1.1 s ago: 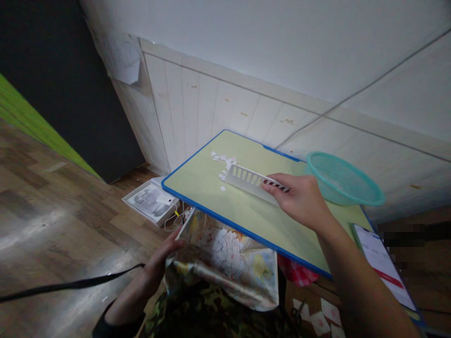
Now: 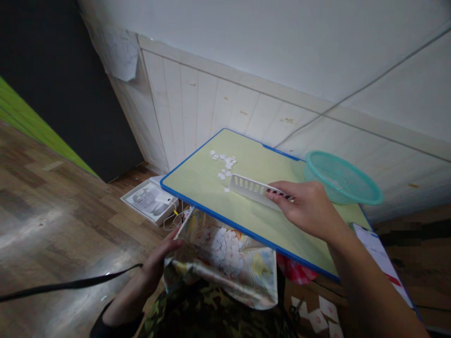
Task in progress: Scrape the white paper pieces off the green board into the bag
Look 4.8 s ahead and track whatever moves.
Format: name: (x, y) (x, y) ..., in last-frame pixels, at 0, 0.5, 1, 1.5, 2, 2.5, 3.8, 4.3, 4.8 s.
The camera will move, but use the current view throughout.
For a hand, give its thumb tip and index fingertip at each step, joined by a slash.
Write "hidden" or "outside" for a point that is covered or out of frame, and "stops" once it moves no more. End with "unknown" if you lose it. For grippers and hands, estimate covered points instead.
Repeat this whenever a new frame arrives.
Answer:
white slotted plastic scraper: (258, 192) (268, 190) (273, 191) (274, 190) (275, 194) (268, 200) (240, 177) (304, 190) (249, 172)
small white paper piece: (227, 190) (244, 188) (241, 191) (239, 194) (239, 194) (231, 201) stops
left hand: (181, 237)/(188, 223) (181, 237)/(188, 224) (181, 237)/(188, 226) (182, 238)/(188, 238) (182, 236)/(184, 240) (182, 237)/(185, 239) (186, 236)/(186, 241) (190, 234)/(186, 244) (186, 236)/(189, 242)
right hand: (273, 194)/(265, 193) (284, 194)/(277, 193) (290, 196)/(283, 195) (291, 195)/(284, 193) (292, 196)/(284, 194) (284, 202)/(277, 200) (251, 193)/(244, 189) (314, 190)/(308, 191) (265, 179)/(256, 176)

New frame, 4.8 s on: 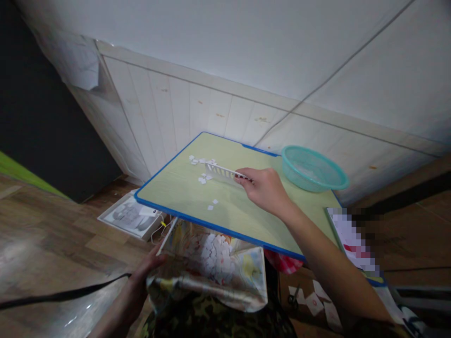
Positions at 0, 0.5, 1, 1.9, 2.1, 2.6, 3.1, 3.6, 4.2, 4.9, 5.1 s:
white slotted plastic scraper: (225, 175) (245, 183) (247, 201) (247, 220) (244, 216) (238, 215) (229, 181) (238, 183) (252, 192) (248, 210) (250, 219)
small white paper piece: (211, 207) (211, 207) (209, 208) (198, 216) (198, 216) hidden hidden hidden hidden hidden hidden
left hand: (167, 250)/(171, 255) (163, 251)/(172, 247) (164, 251)/(173, 237) unknown
right hand: (241, 179)/(233, 177) (260, 184)/(254, 185) (263, 201)/(254, 199) (263, 222)/(255, 225) (258, 218)/(250, 219) (254, 214)/(246, 215) (241, 181)/(235, 181) (247, 180)/(244, 182) (260, 187)/(256, 190) (264, 211)/(255, 213) (264, 218)/(257, 222)

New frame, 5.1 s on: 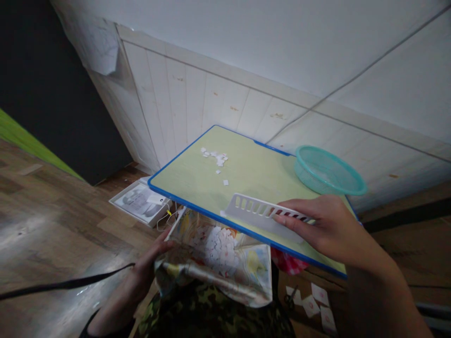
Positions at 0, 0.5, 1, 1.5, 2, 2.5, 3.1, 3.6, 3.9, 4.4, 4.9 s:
white slotted plastic scraper: (264, 215) (270, 199) (266, 187) (263, 190) (284, 201) (285, 222) (247, 223) (232, 236) (232, 231) (242, 237) (247, 234)
patterned open bag: (216, 257) (215, 258) (216, 257) (215, 258) (216, 258) hidden hidden (216, 268) stops
small white paper piece: hidden (233, 204) (233, 204) (232, 192) (246, 197) (235, 225) hidden hidden hidden hidden hidden
right hand: (280, 216)/(271, 219) (286, 205)/(276, 202) (278, 188)/(271, 181) (272, 184)/(264, 180) (292, 195)/(281, 191) (296, 218)/(282, 212) (253, 181)/(257, 202) (234, 194)/(230, 193) (239, 195)/(237, 195) (245, 198)/(243, 197) (251, 190)/(248, 191)

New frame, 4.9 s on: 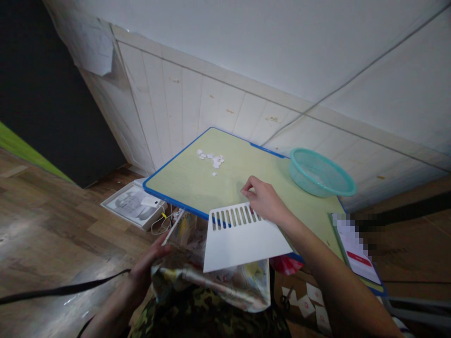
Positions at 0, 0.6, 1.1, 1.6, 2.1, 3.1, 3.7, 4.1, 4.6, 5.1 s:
white slotted plastic scraper: (243, 236) (251, 225) (262, 246) (252, 244) (253, 224) (300, 222) (290, 174) (271, 190) (265, 203) (265, 228)
patterned open bag: (211, 272) (212, 263) (209, 260) (206, 262) (212, 263) hidden (213, 262) (217, 263) stops
left hand: (170, 242)/(177, 227) (170, 242)/(176, 244) (170, 242)/(178, 236) (171, 242)/(179, 235) (170, 241)/(177, 227) unknown
right hand: (247, 193)/(244, 193) (251, 184)/(252, 188) (256, 197)/(253, 200) (253, 201)/(249, 203) (249, 183)/(252, 188) (291, 184)/(302, 195) (302, 158)/(308, 166) (278, 187)/(283, 187) (281, 215)/(286, 213) (283, 245)/(281, 238)

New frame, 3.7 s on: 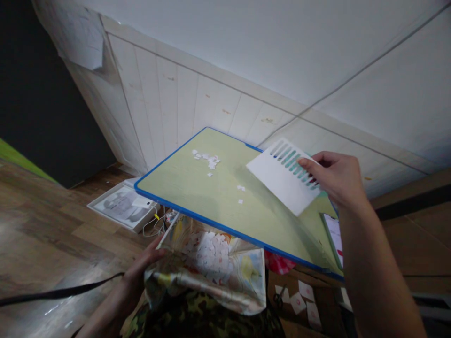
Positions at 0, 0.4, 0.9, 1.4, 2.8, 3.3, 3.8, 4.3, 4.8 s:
white slotted plastic scraper: (285, 176) (267, 191) (261, 204) (261, 229) (265, 203) (229, 174) (224, 170) (226, 191) (247, 201)
small white paper piece: (210, 175) (210, 175) (210, 175) (210, 175) (210, 175) (210, 175) (204, 180) (199, 201) (203, 213)
left hand: (165, 243)/(173, 231) (171, 247)/(176, 239) (175, 248)/(174, 246) (177, 244)/(174, 248) (172, 245)/(179, 231) (162, 242)/(168, 229) unknown
right hand: (296, 160)/(303, 167) (273, 188)/(278, 188) (276, 216)/(281, 214) (278, 246)/(277, 239) (275, 211)/(270, 208) (237, 177)/(235, 175) (234, 173)/(231, 172) (237, 191)/(235, 192) (258, 205)/(253, 205)

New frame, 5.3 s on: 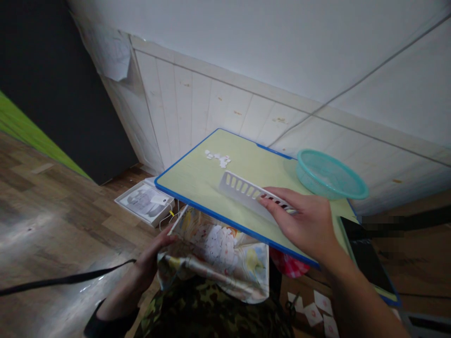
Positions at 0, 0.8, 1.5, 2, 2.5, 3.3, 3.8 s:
white slotted plastic scraper: (252, 196) (250, 186) (367, 220) (326, 193) (243, 158) (260, 173) (266, 172)
patterned open bag: (216, 253) (213, 253) (218, 254) (218, 254) (213, 252) (219, 257) (224, 258)
left hand: (176, 233)/(182, 232) (179, 231)/(182, 230) (184, 234)/(182, 237) (185, 232)/(183, 236) (171, 231)/(174, 234) (180, 234)/(185, 239) (189, 238)/(194, 230)
right hand: (262, 203)/(256, 197) (262, 206)/(255, 191) (400, 229)/(381, 223) (356, 196)/(344, 193) (252, 156)/(248, 156) (269, 164)/(264, 163) (271, 166)/(267, 163)

